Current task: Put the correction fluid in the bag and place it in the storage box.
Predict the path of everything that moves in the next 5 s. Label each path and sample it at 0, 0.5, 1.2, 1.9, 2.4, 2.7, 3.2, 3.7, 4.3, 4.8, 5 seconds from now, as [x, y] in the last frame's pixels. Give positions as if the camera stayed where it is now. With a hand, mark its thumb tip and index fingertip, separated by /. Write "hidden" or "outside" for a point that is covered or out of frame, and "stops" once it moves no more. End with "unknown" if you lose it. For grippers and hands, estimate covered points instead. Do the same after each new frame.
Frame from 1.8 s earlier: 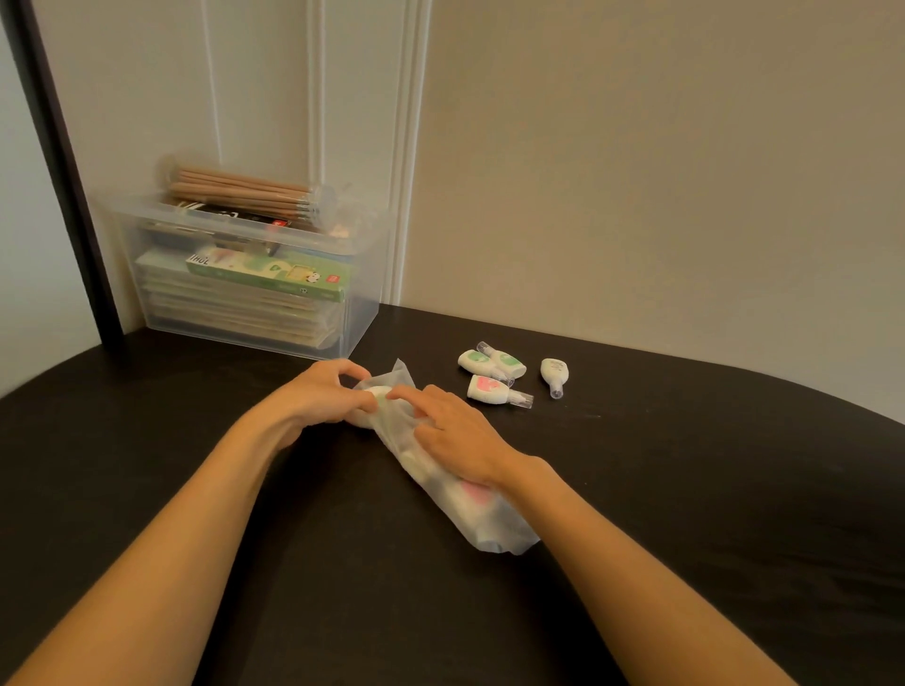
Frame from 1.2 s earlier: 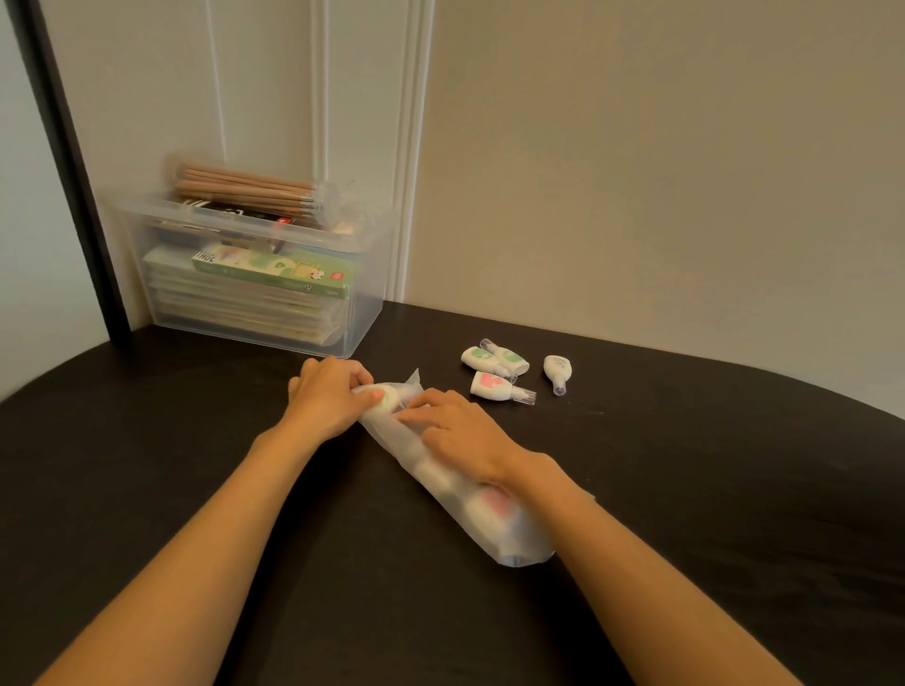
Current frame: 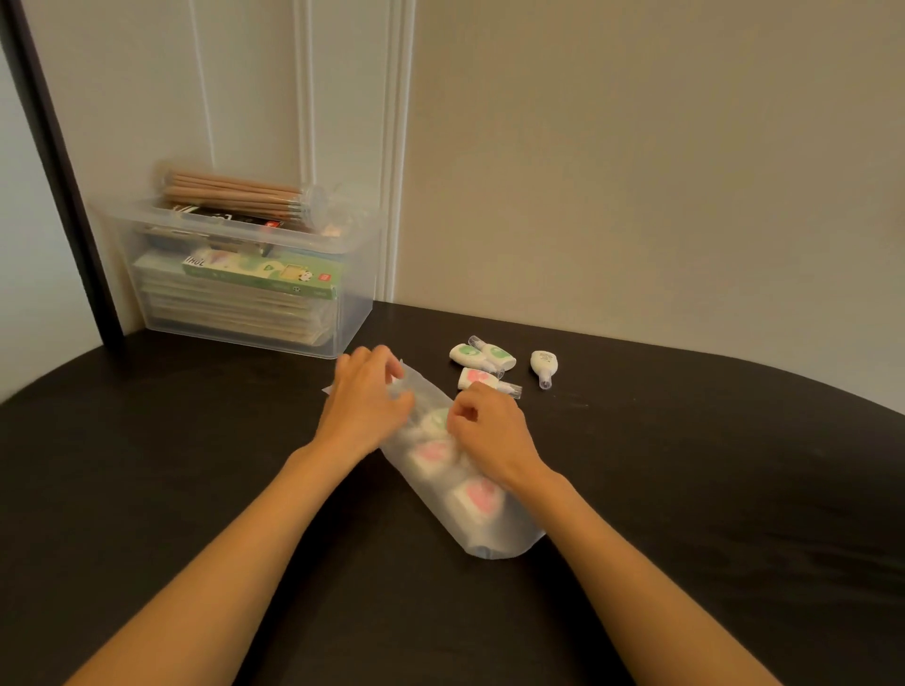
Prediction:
translucent plastic bag: [441, 464] [440, 466] [435, 466] [428, 465] [425, 465] [424, 458] [421, 451] [422, 451] [425, 450] [425, 448] [426, 443]
left hand: [406, 385]/[400, 368] [414, 412]/[398, 380] [382, 413]/[367, 370] [386, 391]/[368, 365] [424, 443]/[414, 415] [417, 435]/[392, 393] [408, 406]/[374, 388] [391, 402]/[372, 397] [409, 415]/[393, 411] [424, 453]/[407, 432] [417, 443]/[393, 416]
right hand: [458, 415]/[454, 427] [461, 424]/[437, 423] [447, 443]/[397, 409] [427, 411]/[409, 395] [442, 432]/[434, 431] [442, 430]/[425, 439] [437, 434]/[404, 412] [442, 428]/[416, 418] [463, 440]/[461, 434] [458, 462]/[457, 474] [455, 462]/[458, 470]

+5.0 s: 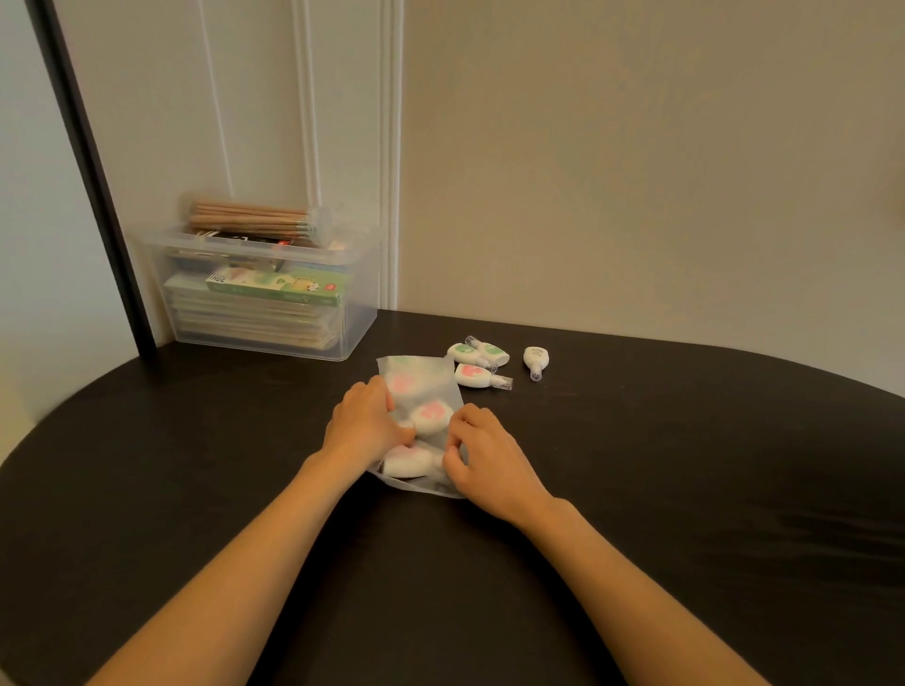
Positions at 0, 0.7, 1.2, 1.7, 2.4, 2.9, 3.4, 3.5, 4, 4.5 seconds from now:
left hand: [414, 429]/[392, 405] [404, 401]/[380, 402] [411, 401]/[376, 383] [400, 404]/[385, 407] [428, 464]/[431, 419] [410, 450]/[399, 444] [431, 449]/[400, 430] [409, 432]/[407, 439] [398, 433]/[382, 431] [384, 443]/[391, 446]
right hand: [447, 442]/[451, 450] [438, 429]/[435, 443] [436, 430]/[429, 441] [435, 430]/[419, 409] [442, 462]/[443, 438] [460, 460]/[449, 462] [456, 454]/[448, 450] [467, 450]/[457, 448] [453, 459]/[459, 474] [434, 448]/[413, 438]

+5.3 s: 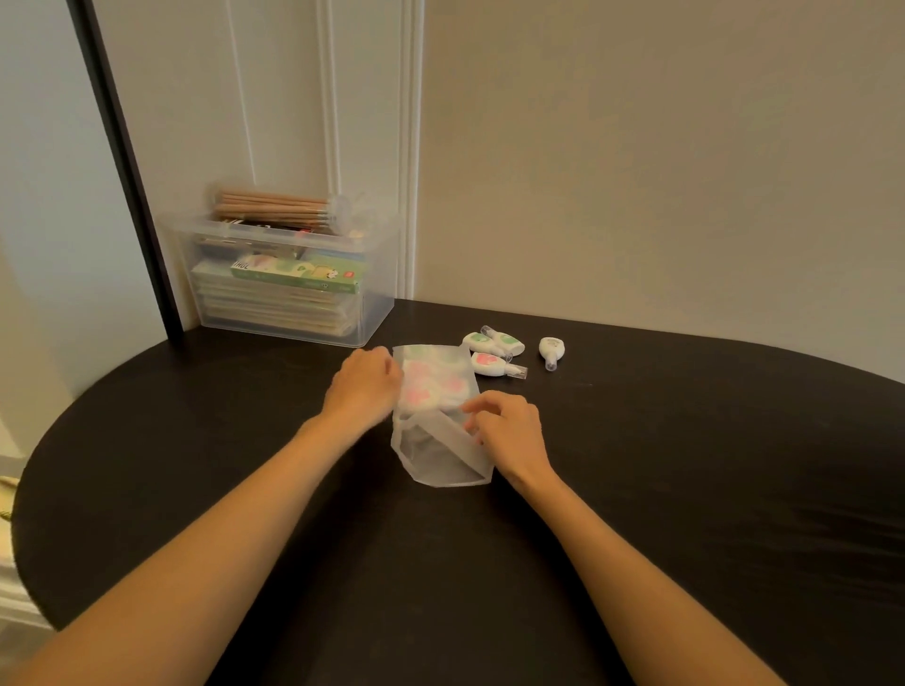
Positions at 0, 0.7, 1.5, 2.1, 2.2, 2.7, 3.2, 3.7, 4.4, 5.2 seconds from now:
translucent plastic bag: [437, 414] [444, 428] [457, 429] [474, 417] [477, 414] [484, 401] [482, 401] [479, 386] [451, 373] [440, 373]
pink-label correction fluid bottle: [493, 365] [493, 365] [492, 364] [531, 387] [549, 393] [545, 427] [508, 431] [485, 398] hidden hidden
left hand: [391, 356]/[391, 371] [425, 369]/[422, 349] [442, 364]/[434, 345] [475, 376]/[460, 357] [481, 366]/[462, 352] [476, 406]/[475, 404] [472, 422]/[471, 385] [468, 374]/[463, 343] [438, 370]/[433, 350] [438, 378]/[426, 353]
right hand: [485, 417]/[458, 408] [451, 373]/[454, 355] [504, 370]/[508, 368] [548, 389]/[549, 393] [569, 390]/[572, 389] [566, 410]/[555, 411] [530, 434]/[525, 421] [489, 390]/[489, 383] [462, 379]/[470, 386] [464, 392]/[449, 356]

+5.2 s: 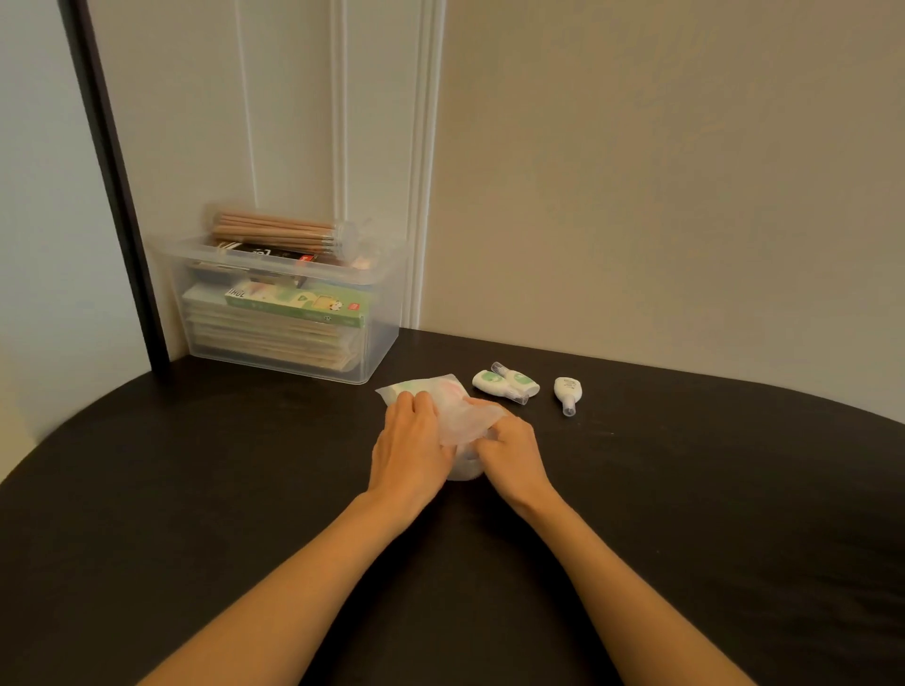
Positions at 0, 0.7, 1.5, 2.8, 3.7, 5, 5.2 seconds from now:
translucent plastic bag: [452, 421] [463, 428] [458, 438] [450, 458] [448, 468] [475, 439] [493, 426]
green-label correction fluid bottle: [493, 383] [493, 383] [493, 383] [493, 383] [493, 383] [498, 395] [525, 393]
left hand: [451, 428]/[437, 398] [449, 416]/[434, 391] [426, 433]/[440, 411] [418, 401]/[409, 411] [440, 384]/[409, 400] [488, 364]/[469, 344] [534, 448]/[526, 400]
right hand: [478, 443]/[462, 401] [494, 468]/[464, 449] [499, 490]/[472, 419] [468, 400]/[479, 414] [469, 394]/[487, 403] [515, 394]/[516, 405] [554, 398]/[547, 401]

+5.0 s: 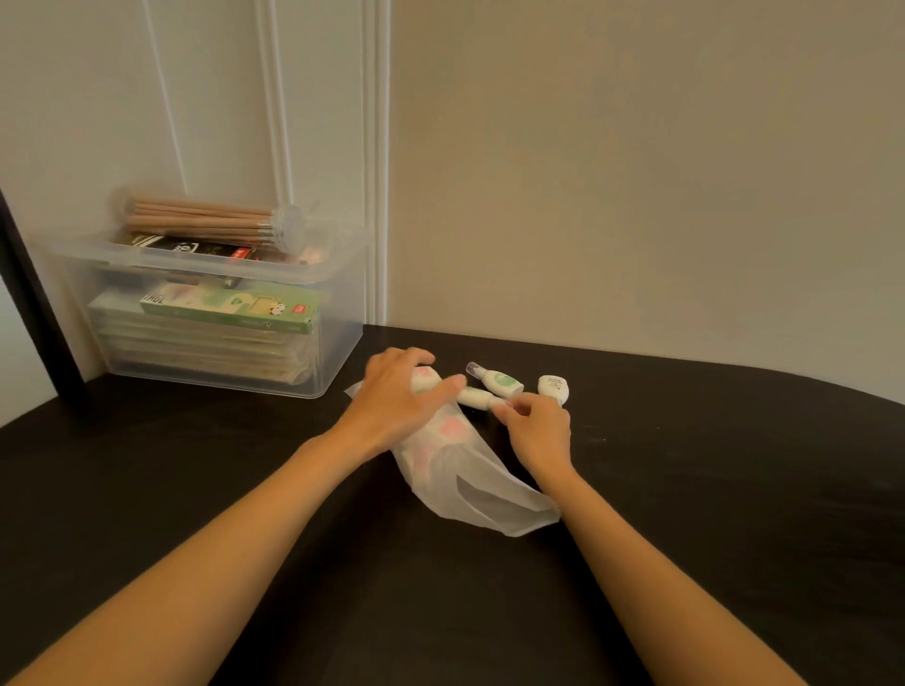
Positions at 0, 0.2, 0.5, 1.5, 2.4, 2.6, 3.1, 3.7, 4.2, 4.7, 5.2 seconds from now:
translucent plastic bag: [450, 460] [469, 448] [470, 455] [456, 445] [439, 427] [436, 430] [441, 434] [421, 453] [418, 447] [433, 419] [443, 411]
green-label correction fluid bottle: [477, 399] [506, 396] [519, 429] [474, 467] hidden hidden hidden hidden hidden hidden hidden
left hand: [461, 372]/[438, 347] [518, 476]/[506, 412] [460, 449]/[458, 434] [438, 450]/[435, 448] [427, 412]/[432, 395] [422, 421]/[426, 409] [427, 434]/[425, 396] [406, 433]/[404, 405] [400, 429]/[406, 415] [398, 405]/[401, 388] [424, 412]/[421, 376]
right hand: [495, 400]/[497, 412] [539, 405]/[531, 408] [571, 447]/[549, 443] [494, 487]/[503, 482] [450, 439]/[449, 435] [436, 441]/[460, 452] [472, 449]/[485, 456] [431, 471]/[428, 483] [435, 436]/[421, 426] [491, 395]/[489, 359] [504, 400]/[508, 375]

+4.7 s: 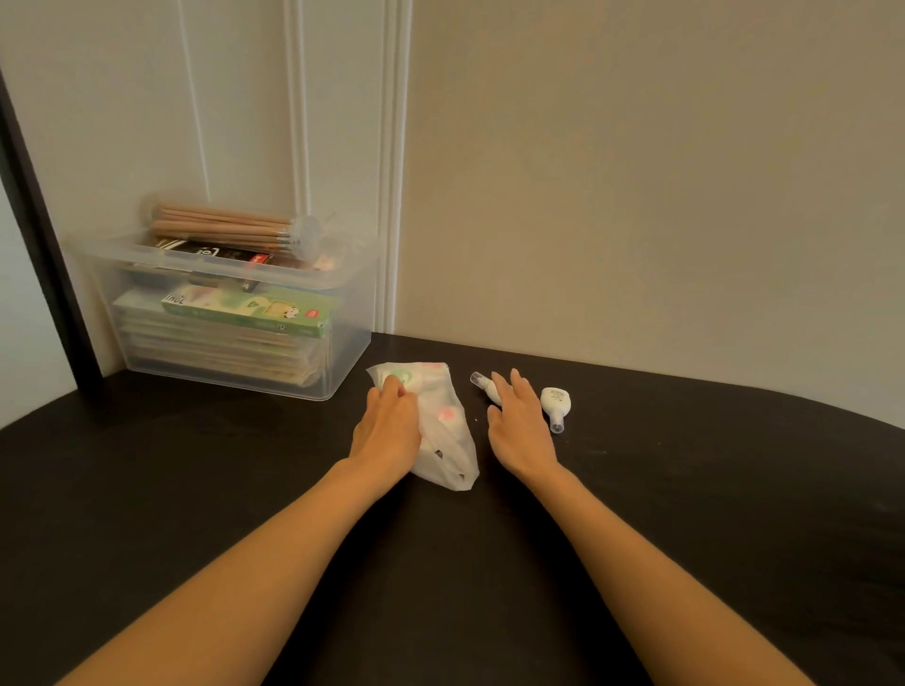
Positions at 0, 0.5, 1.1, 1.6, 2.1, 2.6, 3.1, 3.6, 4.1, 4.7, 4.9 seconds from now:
translucent plastic bag: [436, 424] [446, 417] [460, 453] [462, 473] [459, 450] [442, 445] [451, 446] [442, 464] [436, 457] [470, 419] [469, 418]
green-label correction fluid bottle: [491, 388] [500, 401] [529, 450] [496, 501] [481, 473] [467, 462] [454, 450] [440, 438] [443, 421] [466, 390] [466, 389]
left hand: [402, 410]/[406, 393] [428, 417]/[426, 382] [453, 440]/[443, 448] [462, 430]/[465, 465] [467, 460]/[450, 429] [429, 441]/[434, 426] [471, 455]/[450, 421] [419, 443]/[418, 416] [395, 427]/[402, 410] [455, 418]/[447, 380] [457, 419]/[443, 376]
right hand: [493, 403]/[492, 368] [506, 409]/[510, 385] [527, 454]/[526, 425] [485, 510]/[497, 494] [471, 520]/[477, 494] [467, 463]/[456, 455] [490, 451]/[487, 454] [478, 514]/[490, 535] [461, 504]/[467, 521] [537, 411]/[578, 412] [558, 408]/[559, 425]

